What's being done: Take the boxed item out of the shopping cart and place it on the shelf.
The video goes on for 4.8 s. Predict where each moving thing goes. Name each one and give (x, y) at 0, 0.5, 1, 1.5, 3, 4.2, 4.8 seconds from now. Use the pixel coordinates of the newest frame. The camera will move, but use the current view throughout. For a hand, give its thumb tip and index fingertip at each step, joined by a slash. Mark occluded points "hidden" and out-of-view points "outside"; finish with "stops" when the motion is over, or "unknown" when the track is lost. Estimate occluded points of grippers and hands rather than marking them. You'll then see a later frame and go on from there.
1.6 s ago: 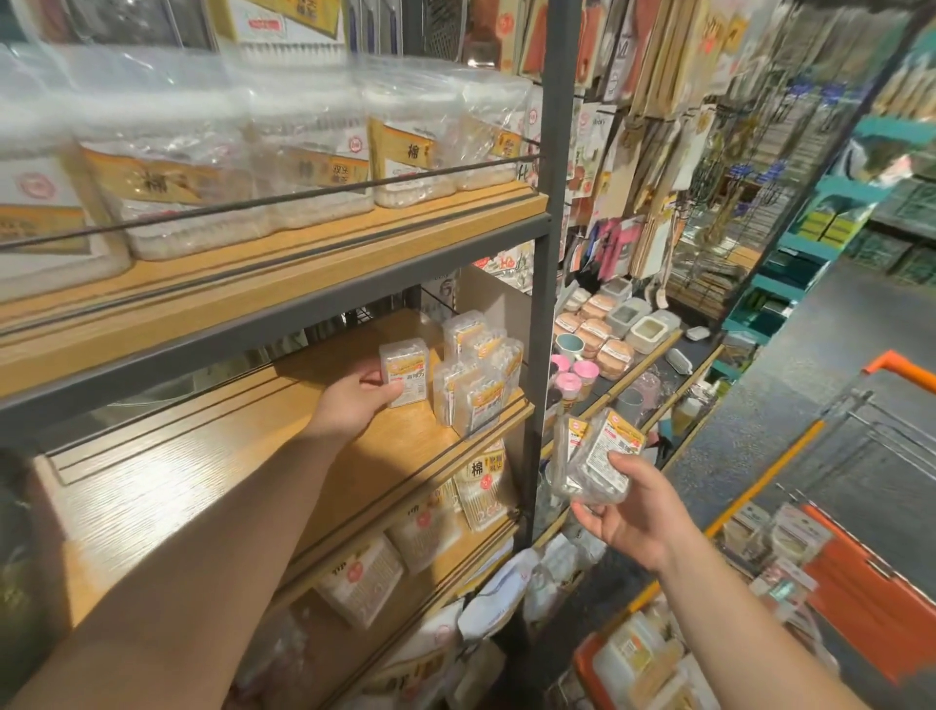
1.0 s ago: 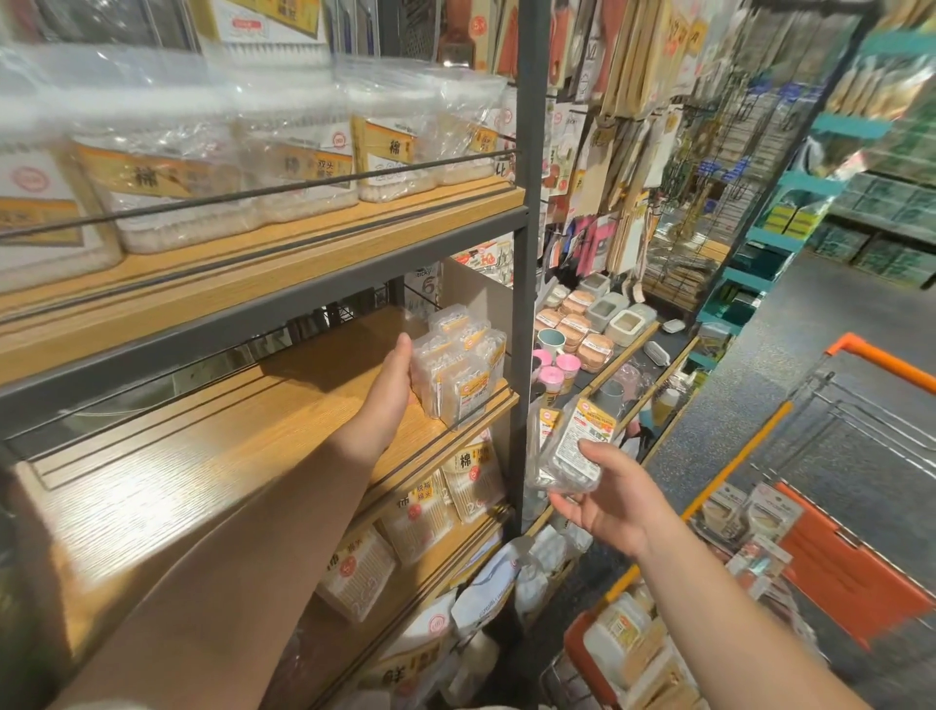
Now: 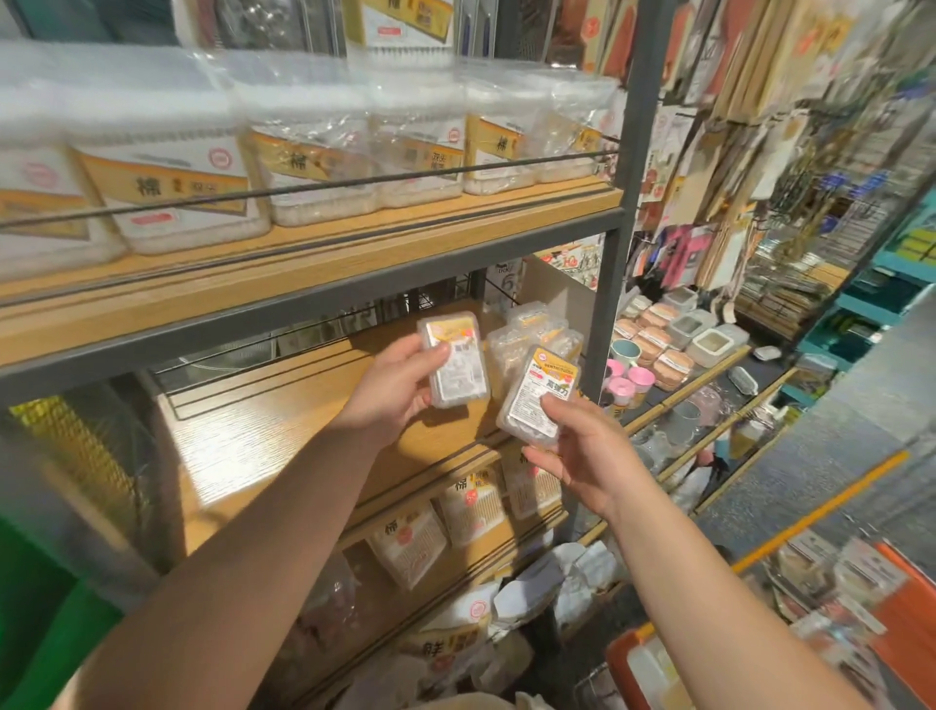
small clear plastic box with yellow label: (455, 359) (467, 320) (485, 327) hidden hidden hidden hidden
small clear plastic box with yellow label: (538, 395) (619, 431) (597, 418) (514, 392) (470, 317) hidden hidden
left hand: (445, 354)/(455, 347) (475, 329)/(465, 315) (484, 292)/(478, 312) (521, 348)/(521, 335) (481, 298)/(477, 304) outside (743, 678)/(737, 692)
right hand: (534, 400)/(531, 397) (619, 431)/(615, 430) (594, 418)/(589, 410) (516, 393)/(505, 384) (551, 400)/(536, 401) outside outside

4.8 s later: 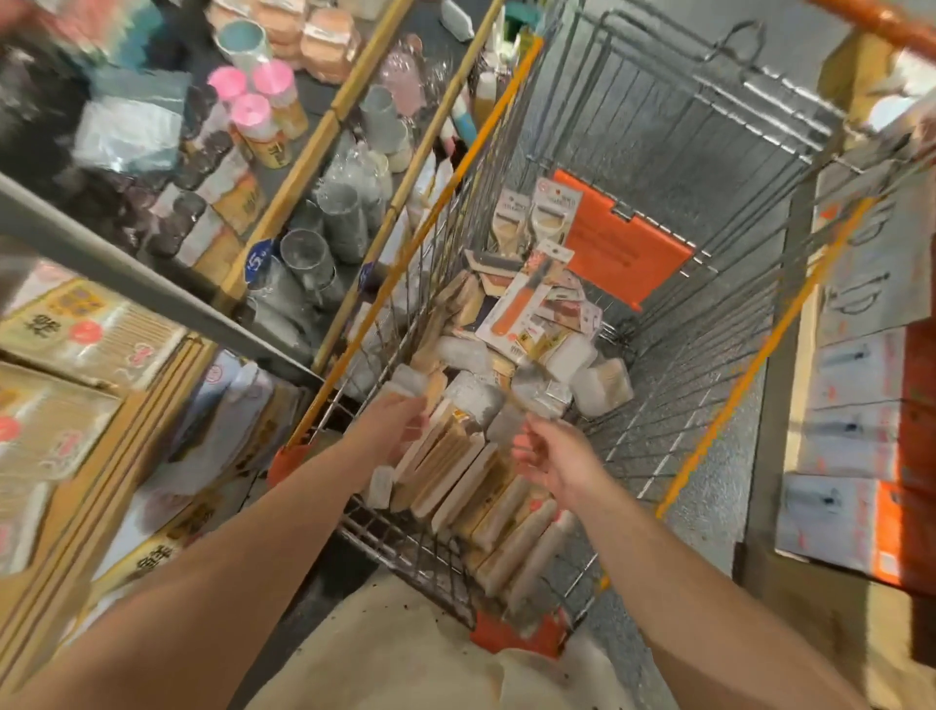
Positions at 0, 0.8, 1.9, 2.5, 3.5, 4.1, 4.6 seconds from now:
box of wooden-stick cotton swabs: (512, 422) (514, 428) (484, 362) (488, 336) outside hidden hidden
box of white cotton swabs: (562, 351) (562, 351) (561, 346) (582, 333) outside hidden hidden
left hand: (424, 401)/(429, 411) (439, 416)/(439, 426) (476, 352)/(474, 364) (478, 343)/(473, 340) unknown
right hand: (522, 419)/(514, 429) (513, 411)/(512, 433) (545, 345)/(554, 364) (597, 332)/(602, 340) outside unknown

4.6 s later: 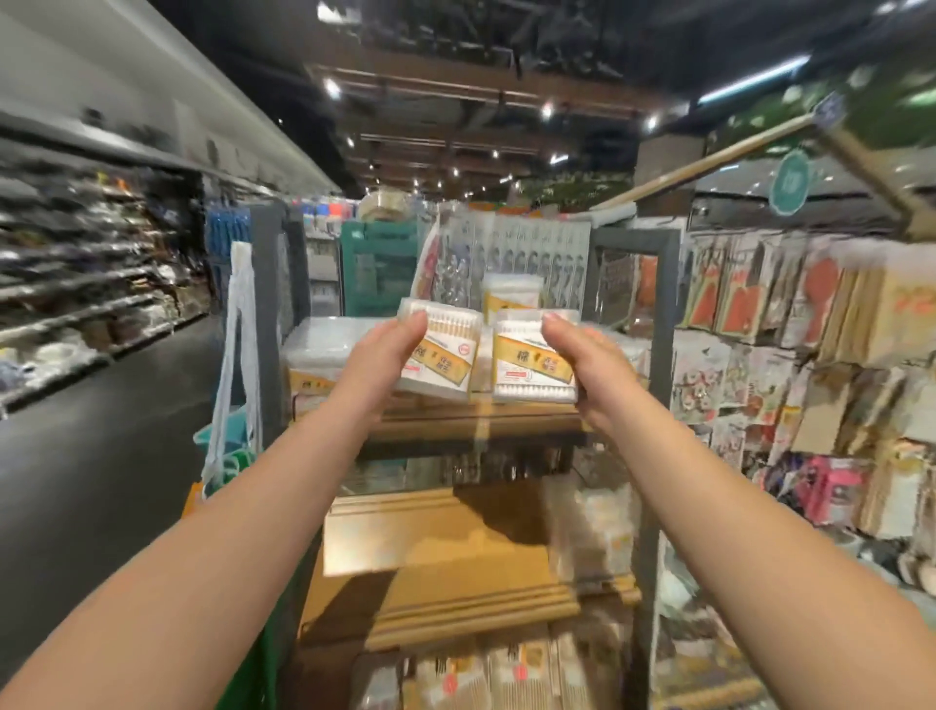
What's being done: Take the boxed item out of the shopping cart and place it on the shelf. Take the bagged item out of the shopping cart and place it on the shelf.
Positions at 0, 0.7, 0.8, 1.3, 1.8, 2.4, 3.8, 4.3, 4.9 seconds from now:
box of wooden-stick cotton swabs: (439, 350) (445, 302) (448, 300) (469, 303) (475, 299) (489, 293) hidden hidden hidden
box of white cotton swabs: (534, 356) (585, 312) (580, 307) (573, 307) (572, 305) (580, 301) hidden hidden hidden
left hand: (427, 311)/(438, 333) (439, 285)/(439, 290) (443, 286)/(443, 288) (467, 276)/(430, 265) (484, 287)/(444, 266) (498, 282)/(464, 246) outside outside outside
right hand: (526, 314)/(540, 330) (593, 286)/(606, 287) (586, 282)/(599, 281) (591, 280)/(583, 287) (584, 279)/(586, 292) (587, 290)/(615, 286) outside outside outside

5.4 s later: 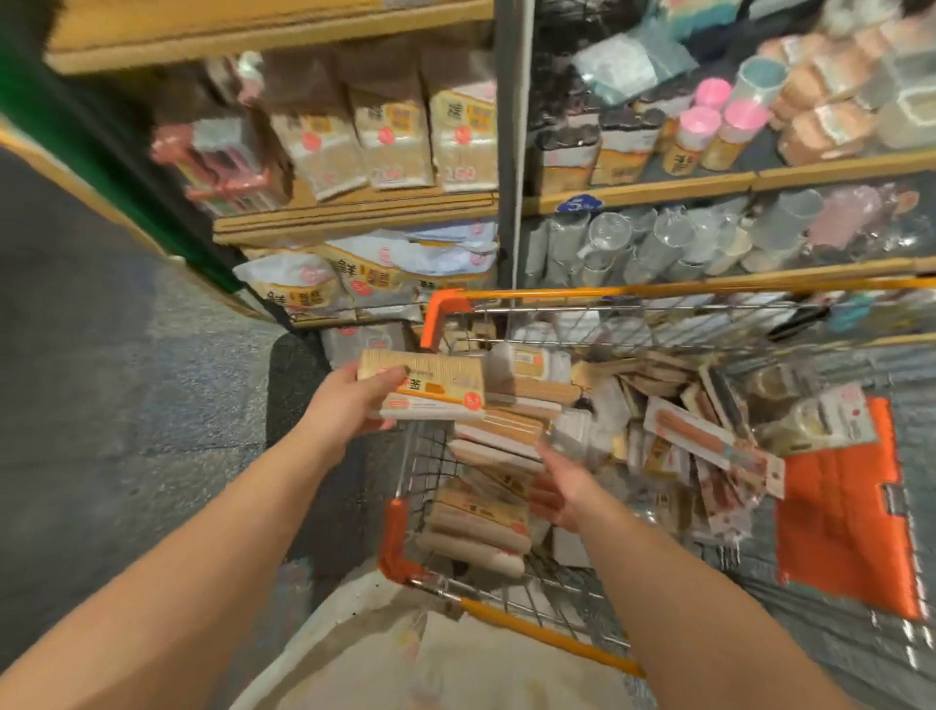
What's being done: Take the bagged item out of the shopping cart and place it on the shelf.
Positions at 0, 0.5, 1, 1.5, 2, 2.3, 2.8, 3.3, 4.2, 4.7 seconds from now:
flat bag of toothpicks: (423, 385) (400, 421) (413, 392) (428, 405) (427, 435) (385, 434) (384, 436) (385, 429) (31, 347) (110, 284)
flat bag of toothpicks: (494, 466) (493, 476) (552, 417) (455, 398) (431, 415) (382, 412) (381, 411) (379, 402) (21, 300) (110, 254)
flat bag of toothpicks: hidden hidden hidden hidden hidden (505, 444) (492, 450) (543, 414) (111, 292) (159, 242)
left hand: (404, 370)/(399, 368) (376, 411)/(375, 409) (384, 377)/(399, 378) (397, 386)/(413, 381) (406, 415)/(402, 407) (356, 417)/(354, 411) (358, 416)/(359, 410) (348, 410)/(354, 402) outside/(62, 287) (47, 198)/(136, 239)
right hand: (526, 433)/(526, 466) (516, 483)/(530, 470) (584, 456)/(587, 436) (475, 410)/(493, 395) (535, 396)/(499, 415) (506, 440)/(531, 433) (499, 454)/(516, 458) (583, 404)/(589, 407) outside/(36, 153) (61, 148)/(100, 139)

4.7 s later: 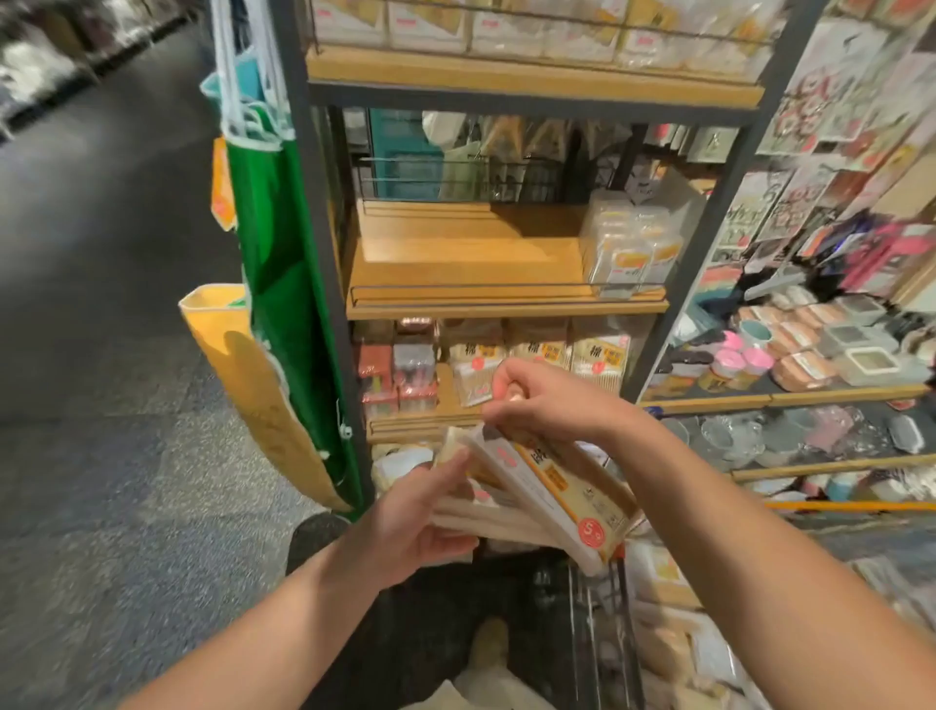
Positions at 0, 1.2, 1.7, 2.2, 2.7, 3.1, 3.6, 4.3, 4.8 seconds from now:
flat bag of toothpicks: (490, 523) (471, 290) (478, 246) (453, 217) (464, 233) (454, 207) (412, 182) (399, 168) (397, 181)
flat bag of toothpicks: (490, 495) (464, 285) (471, 243) (453, 236) (463, 253) (450, 229) (409, 200) (395, 186) (396, 211)
flat bag of toothpicks: (559, 490) (493, 244) (490, 215) (459, 262) (464, 282) (446, 257) (406, 224) (392, 206) (396, 240)
left hand: (468, 452)/(485, 476) (437, 267)/(446, 271) (414, 180)/(446, 217) (430, 214)/(405, 199) (446, 281)/(430, 233) (421, 229)/(388, 207) (387, 221)/(366, 225) (386, 213)/(381, 224) (427, 229)/(435, 240)
right hand: (474, 411)/(497, 404) (547, 202)/(527, 236) (519, 206)/(497, 214) (471, 247)/(476, 220) (492, 284)/(485, 233) (472, 262)/(480, 226) (429, 225)/(439, 180) (418, 202)/(444, 176) (460, 260)/(476, 249)

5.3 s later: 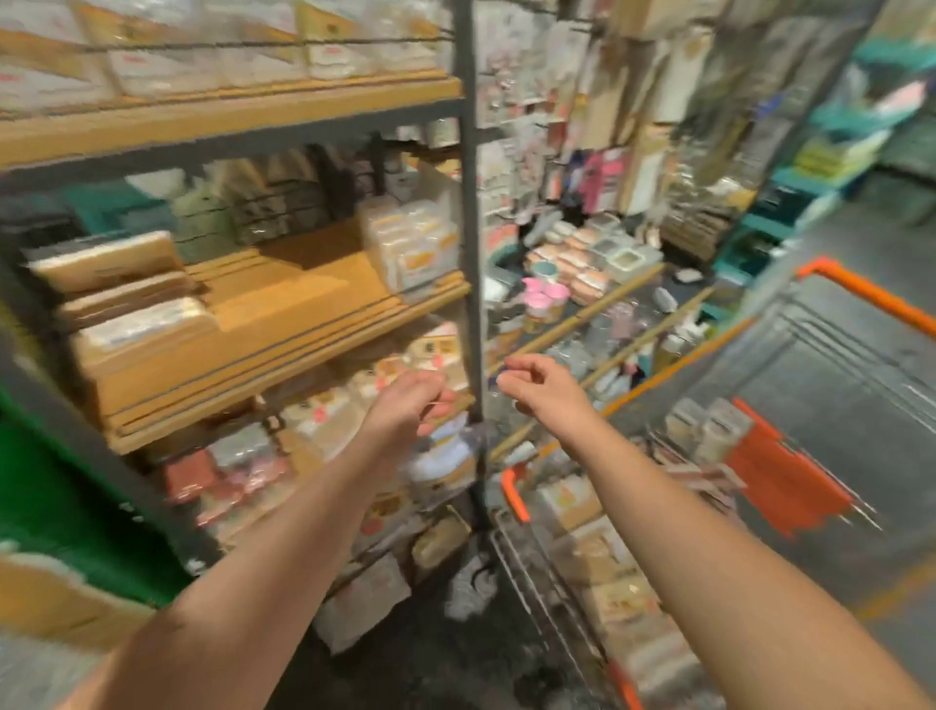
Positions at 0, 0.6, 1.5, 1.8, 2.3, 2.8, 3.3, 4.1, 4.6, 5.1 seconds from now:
flat bag of toothpicks: hidden hidden (599, 563) (603, 523) (526, 490) (524, 496) (529, 487) (572, 464) (577, 458) (571, 439)
flat bag of toothpicks: hidden hidden (600, 510) (590, 518) (575, 530) (572, 544) (630, 530) (627, 448) (623, 440) (651, 442)
left hand: (438, 377)/(450, 383) (647, 511)/(653, 516) (581, 488)/(568, 495) (599, 510)/(590, 500) (513, 480)/(505, 479) (503, 488)/(502, 484) (510, 480)/(513, 482) (576, 464)/(578, 454) (582, 448)/(579, 446) (559, 424)/(558, 435)
right hand: (498, 384)/(501, 369) (706, 525)/(706, 528) (611, 555)/(608, 553) (622, 522)/(612, 534) (579, 541)/(587, 516) (585, 561)/(580, 546) (631, 499)/(628, 508) (656, 428)/(635, 412) (642, 476)/(619, 413) (666, 425)/(652, 453)

